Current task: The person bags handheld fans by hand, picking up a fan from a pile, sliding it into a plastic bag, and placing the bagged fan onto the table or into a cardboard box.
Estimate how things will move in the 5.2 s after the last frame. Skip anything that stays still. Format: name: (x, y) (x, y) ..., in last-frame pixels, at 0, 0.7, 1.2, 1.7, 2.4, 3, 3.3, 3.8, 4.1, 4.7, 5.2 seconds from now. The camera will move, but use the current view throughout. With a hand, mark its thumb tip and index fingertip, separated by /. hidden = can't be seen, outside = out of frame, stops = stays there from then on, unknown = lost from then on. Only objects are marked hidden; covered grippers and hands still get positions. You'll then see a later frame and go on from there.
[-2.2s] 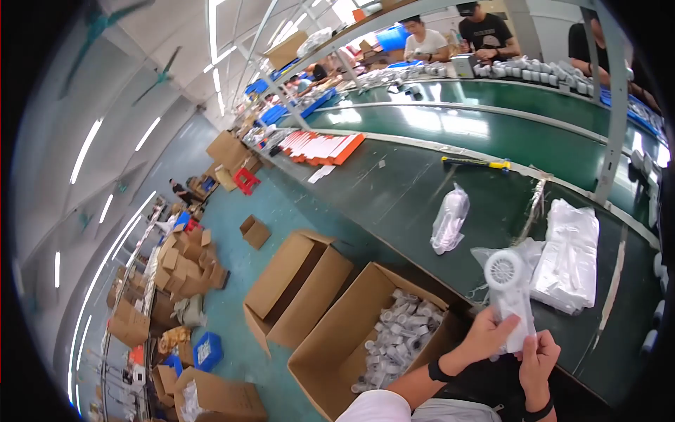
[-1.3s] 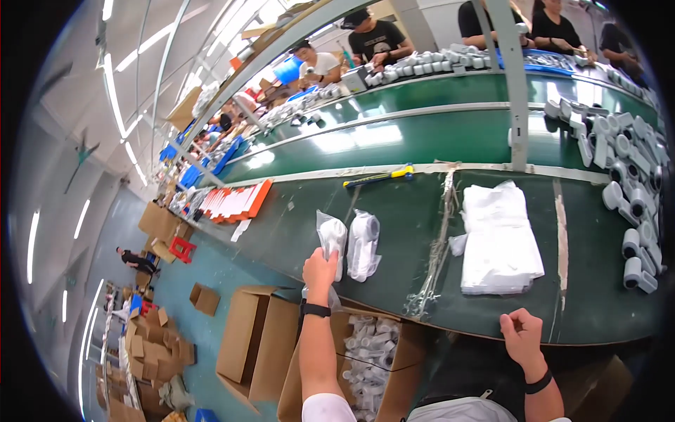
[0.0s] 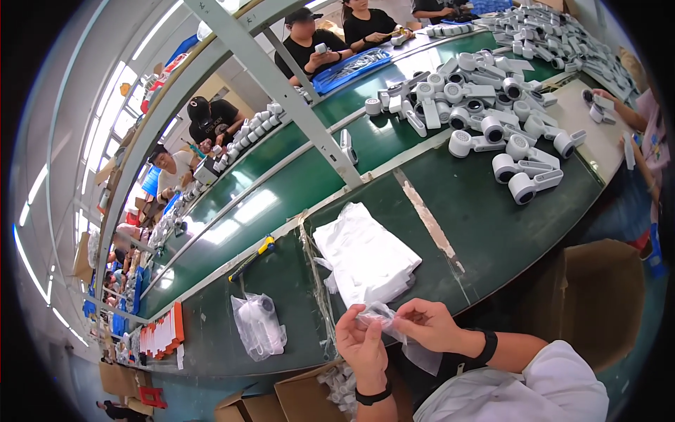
white handheld fan: (533, 185) (533, 185) (533, 185) (533, 185) (533, 185) (502, 227) (432, 321) (387, 321) (403, 311) (395, 289) (388, 297)
clear plastic bag: (399, 332) (404, 324) (446, 312) (457, 312) (440, 309) (321, 294) (338, 286) (308, 302) (317, 290) (366, 295) (376, 305)
left hand: (377, 324)/(354, 310) (385, 333)/(361, 318) (396, 330)/(392, 324) (422, 354)/(417, 343) (390, 322)/(388, 316) (321, 312)/(318, 307) (359, 291)/(356, 286) (355, 321)/(354, 314) (387, 328)/(385, 316) (414, 326)/(412, 318) (426, 349)/(429, 340)
right hand: (396, 325)/(394, 320) (408, 304)/(406, 298) (451, 325)/(451, 316) (474, 347)/(477, 334) (542, 207)/(542, 184) (513, 246)/(509, 226) (459, 327)/(442, 293) (411, 323)/(391, 284) (413, 318)/(395, 289) (415, 293)/(409, 269) (403, 317)/(399, 288)

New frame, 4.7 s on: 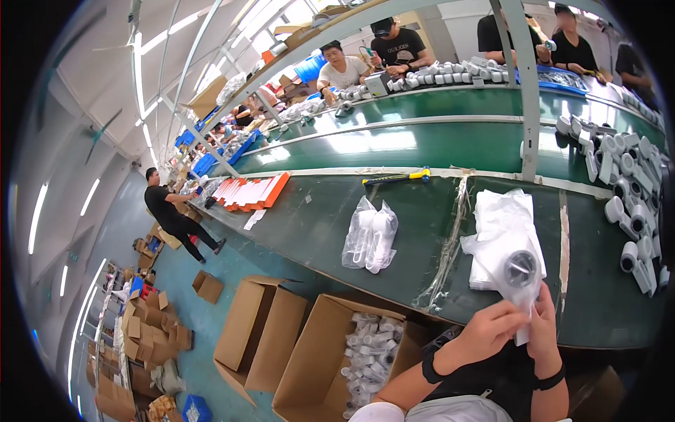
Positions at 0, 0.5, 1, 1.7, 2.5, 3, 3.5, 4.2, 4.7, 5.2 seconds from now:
white handheld fan: (520, 283) (524, 282) (500, 284) (388, 258) (374, 229) stops
clear plastic bag: (509, 269) (528, 278) (506, 277) (391, 259) (374, 228) stops
white handheld fan: (635, 264) (635, 264) (635, 264) (635, 264) (635, 264) (635, 264) (628, 265) (568, 287) (557, 291) (546, 300)
left hand: (517, 323)/(525, 314) (507, 350)/(518, 343) (497, 314)/(498, 293) (389, 286)/(390, 280) (335, 247)/(323, 245) (439, 276)/(434, 270) (473, 276)/(471, 270) (497, 268)/(496, 267) (499, 273)/(497, 267) (509, 264)/(507, 261)
right hand: (528, 298)/(535, 276) (512, 310)/(523, 284) (505, 306)/(511, 290) (499, 319)/(501, 314) (501, 316)/(502, 313) (624, 282)/(636, 273) (623, 290)/(631, 282) (562, 311)/(564, 301) (550, 316)/(552, 305) (540, 324)/(541, 312)

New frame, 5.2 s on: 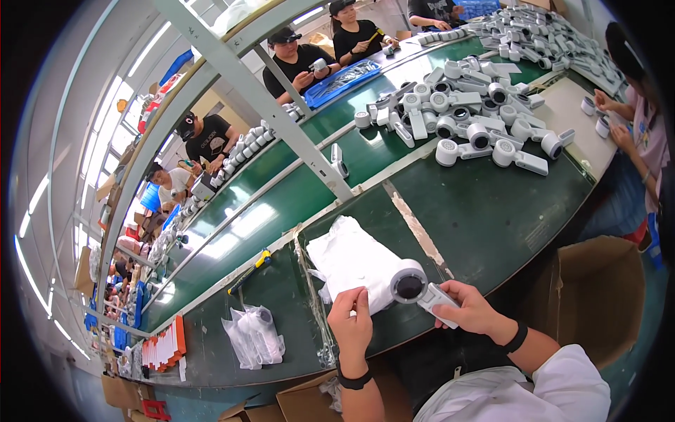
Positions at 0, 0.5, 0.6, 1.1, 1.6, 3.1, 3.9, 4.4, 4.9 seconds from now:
white handheld fan: (421, 291) (414, 325) (411, 340) (401, 322) (395, 308) (393, 298) (385, 297) (379, 306) (345, 310)
clear plastic bag: (356, 276) (365, 283) (364, 286) (366, 287) (370, 288) (377, 289) (383, 297) (376, 304) (355, 312)
left hand: (363, 291)/(362, 288) (367, 295)/(366, 292) (366, 296)/(367, 294) (365, 306)/(366, 304) (400, 318)/(396, 313) (421, 324)/(418, 323) (371, 336)/(351, 320) (387, 325)/(388, 308) (362, 330)/(355, 309)
right hand: (435, 310)/(431, 298) (436, 334)/(428, 322) (434, 344)/(423, 329) (423, 333)/(412, 307) (412, 326)/(411, 303) (409, 323)/(411, 283) (410, 313)/(409, 283) (405, 317)/(405, 293) (419, 321)/(419, 316)

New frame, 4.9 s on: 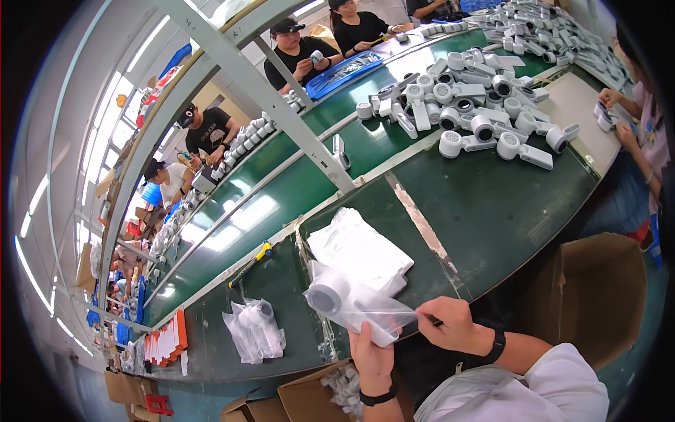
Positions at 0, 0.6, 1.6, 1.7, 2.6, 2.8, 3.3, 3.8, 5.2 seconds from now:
white handheld fan: (346, 304) (240, 360) (231, 339) stops
clear plastic bag: (356, 306) (240, 357) (231, 339) stops
white handheld fan: hidden hidden hidden hidden (527, 167) (528, 176) (472, 255) (421, 316) (412, 287)
clear plastic bag: hidden hidden hidden hidden hidden hidden hidden (365, 279) (414, 285)
left hand: (363, 324)/(356, 303) (259, 370)/(248, 366) (254, 352)/(245, 349) (278, 344)/(272, 339) (326, 321)/(326, 320) (338, 318)/(333, 313) (373, 296)/(368, 292) (373, 287)/(369, 283) (423, 335)/(419, 325)
right hand: (421, 315)/(421, 310) (428, 309)/(428, 303) (430, 303)/(429, 302) (432, 302)/(432, 296) (539, 165)/(530, 152) (542, 175)/(537, 161) (483, 259)/(478, 252) (437, 327)/(428, 302) (418, 305)/(422, 279)

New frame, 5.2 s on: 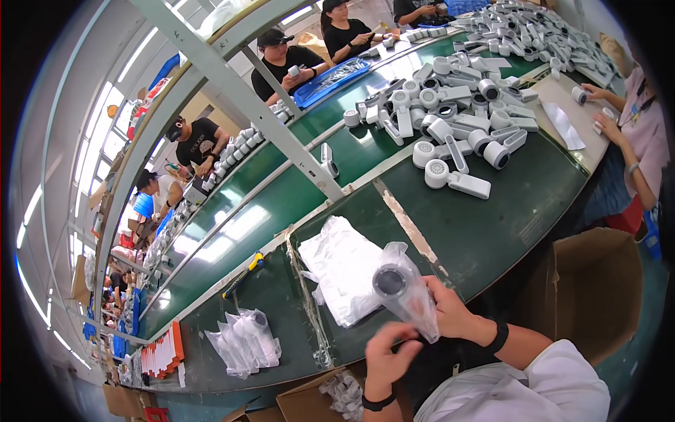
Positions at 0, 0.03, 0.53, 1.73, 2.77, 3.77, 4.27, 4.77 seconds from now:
white handheld fan: (402, 292) (401, 294) (358, 311) (227, 360) (219, 356) stops
clear plastic bag: (404, 290) (403, 292) (366, 308) (225, 358) (218, 356) stops
white handheld fan: (455, 179) (455, 179) (455, 179) (455, 179) (452, 178) (414, 288) (414, 308) (427, 267)
left hand: (416, 339)/(413, 329) (407, 334)/(400, 322) (370, 332)/(378, 310) (235, 370)/(230, 374) (367, 302)/(358, 296) (355, 289)/(352, 288) (365, 297)/(364, 295) (368, 305)/(370, 303)
right hand: (410, 310)/(413, 284) (409, 311)/(411, 286) (407, 301)/(407, 295) (418, 311)/(418, 311) (466, 199)/(471, 181) (411, 318)/(412, 307) (418, 338)/(414, 322) (414, 297)/(420, 277)

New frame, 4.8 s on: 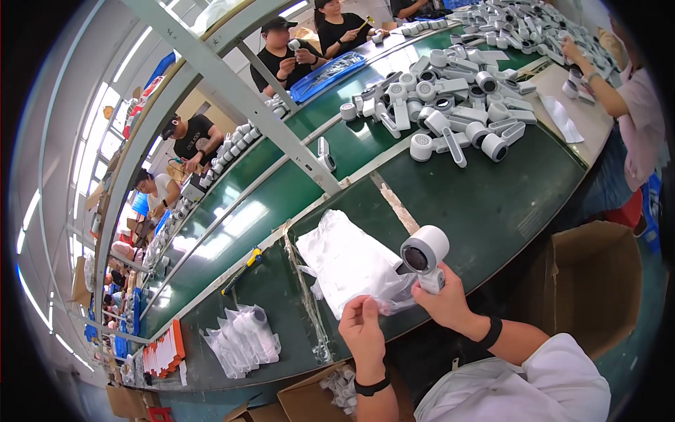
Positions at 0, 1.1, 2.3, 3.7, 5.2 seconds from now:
white handheld fan: (238, 342) (238, 342) (238, 342) (238, 342) (233, 388)
clear plastic bag: (238, 342) (238, 342) (238, 342) (238, 342) (238, 391)
white handheld fan: (229, 347) (229, 347) (229, 347) (229, 347) (221, 389)
clear plastic bag: (229, 347) (229, 347) (229, 347) (229, 347) (219, 386)
white handheld fan: (219, 352) (219, 352) (219, 352) (224, 356) (219, 404)
clear plastic bag: (218, 352) (218, 352) (218, 352) (223, 356) (218, 404)
white handheld fan: (426, 260) (406, 296) (324, 328) (221, 362) (220, 411)
clear plastic bag: (367, 285) (381, 293) (331, 326) (218, 362) (216, 411)
left hand: (367, 299)/(369, 297) (408, 314)/(406, 311) (343, 351)/(336, 336) (249, 351)/(228, 350) (248, 401)/(236, 408)
right hand: (413, 290)/(419, 270) (423, 318)/(418, 279) (403, 322)/(401, 316) (410, 313)/(411, 311) (413, 310)/(416, 309)

